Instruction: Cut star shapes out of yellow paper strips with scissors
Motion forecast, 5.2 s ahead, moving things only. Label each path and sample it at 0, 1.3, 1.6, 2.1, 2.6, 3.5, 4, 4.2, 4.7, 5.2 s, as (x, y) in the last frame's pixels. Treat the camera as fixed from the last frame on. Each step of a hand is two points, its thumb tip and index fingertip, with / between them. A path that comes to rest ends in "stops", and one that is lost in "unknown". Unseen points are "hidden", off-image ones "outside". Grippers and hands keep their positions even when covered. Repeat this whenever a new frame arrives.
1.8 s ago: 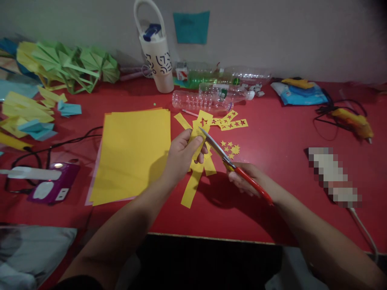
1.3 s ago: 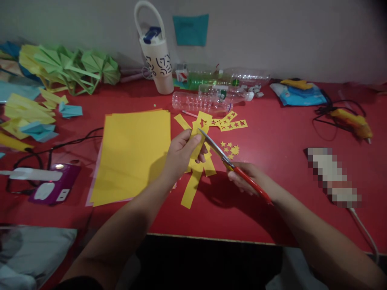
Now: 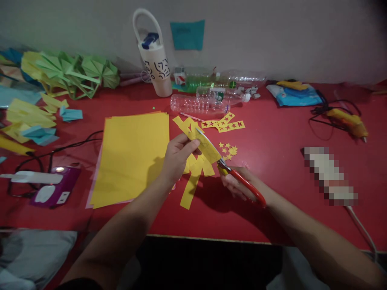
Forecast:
red-handled scissors: (226, 167) (228, 165) (227, 164) (226, 166) (227, 166) (227, 167) (229, 165) (229, 164) (243, 149) (263, 141)
yellow paper strip with star outlines: (203, 141) (192, 133) (190, 131) (189, 131) (191, 131) (191, 133) (186, 130) (183, 129) (216, 164) (229, 151)
left hand: (199, 141)/(199, 145) (190, 132)/(187, 135) (193, 133)/(189, 136) (192, 134)/(189, 139) (192, 136)/(189, 141) (192, 137)/(191, 140) (188, 136)/(184, 129) (187, 133)/(181, 132) (228, 166)/(224, 157) (238, 168)/(233, 166)
right hand: (220, 175)/(228, 185) (217, 175)/(233, 182) (219, 174)/(233, 180) (220, 178)/(231, 182) (219, 177)/(234, 181) (220, 177)/(233, 181) (223, 174)/(234, 182) (224, 173)/(234, 182) (227, 163)/(233, 164) (241, 152)/(250, 163)

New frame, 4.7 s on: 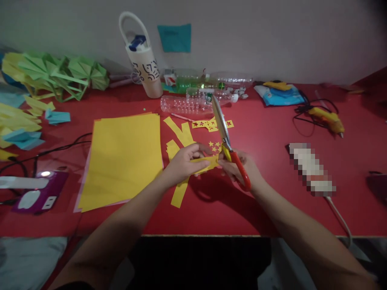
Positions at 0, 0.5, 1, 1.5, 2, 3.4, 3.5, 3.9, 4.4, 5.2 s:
red-handled scissors: (229, 147) (247, 139) (231, 149) (226, 155) (218, 163) stops
yellow paper strip with star outlines: (204, 163) (216, 149) (209, 150) (183, 132) (174, 129) (177, 133) (177, 133) (177, 132) (177, 133) (183, 135)
left hand: (215, 164)/(212, 156) (225, 165)/(220, 164) (216, 157)/(214, 164) (187, 137)/(192, 142) (179, 132)/(183, 138) (186, 136)/(187, 142) (186, 136)/(187, 142) (186, 136)/(188, 142) (186, 135)/(187, 142) (188, 137)/(195, 147)
right hand: (214, 161)/(221, 162) (227, 150)/(236, 160) (218, 159)/(227, 161) (219, 172)/(223, 175) (216, 178)/(221, 181) (211, 172)/(219, 183) (211, 172)/(220, 183) (211, 172)/(220, 182) (210, 171)/(221, 181) (211, 170)/(216, 180)

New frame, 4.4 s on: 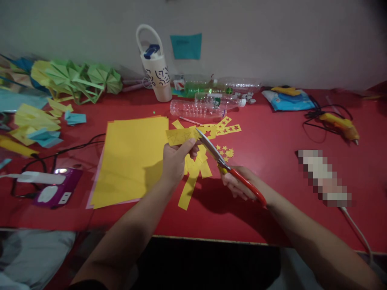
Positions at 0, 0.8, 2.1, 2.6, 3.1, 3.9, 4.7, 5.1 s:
yellow paper strip with star outlines: (187, 135) (193, 137) (197, 136) (196, 136) (197, 136) (186, 129) stops
left hand: (196, 138)/(197, 145) (198, 140)/(204, 150) (198, 142)/(197, 148) (198, 142)/(196, 147) (198, 141)/(195, 146) (191, 135)/(185, 131) (190, 140)/(185, 126) (190, 140)/(183, 123)
right hand: (219, 174)/(229, 184) (221, 173)/(224, 184) (219, 174)/(229, 182) (216, 175)/(229, 183) (217, 174)/(230, 183) (213, 177)/(227, 182) (216, 181)/(229, 186) (215, 181)/(228, 186)

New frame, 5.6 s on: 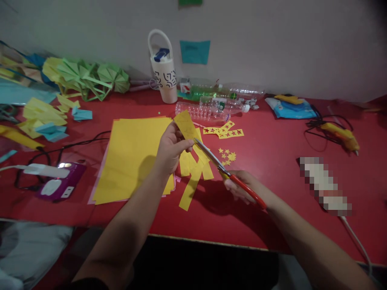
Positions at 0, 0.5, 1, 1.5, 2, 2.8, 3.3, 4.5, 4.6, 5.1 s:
left hand: (194, 141)/(187, 124) (194, 142)/(187, 125) (194, 140)/(190, 138) (199, 141)/(198, 146) (200, 141)/(200, 148) (199, 140)/(196, 144) (189, 134)/(184, 137) (192, 137)/(186, 139) stops

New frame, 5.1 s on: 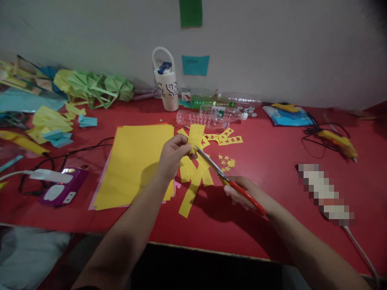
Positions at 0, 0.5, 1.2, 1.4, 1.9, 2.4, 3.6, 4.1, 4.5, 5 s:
yellow paper strip with star outlines: (195, 140) (195, 141) (198, 139) (202, 134) (205, 136) (205, 138) (198, 135) stops
left hand: (193, 147)/(186, 148) (192, 147)/(185, 148) (191, 141)/(187, 145) (199, 148)/(195, 155) (196, 146)/(194, 153) stops

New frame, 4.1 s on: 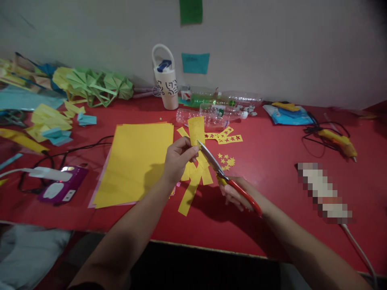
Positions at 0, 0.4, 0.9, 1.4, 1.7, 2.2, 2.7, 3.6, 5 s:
yellow paper strip with star outlines: (197, 134) (196, 134) (198, 134) (208, 139) (208, 145) (208, 148) (207, 149) (207, 151) (210, 143)

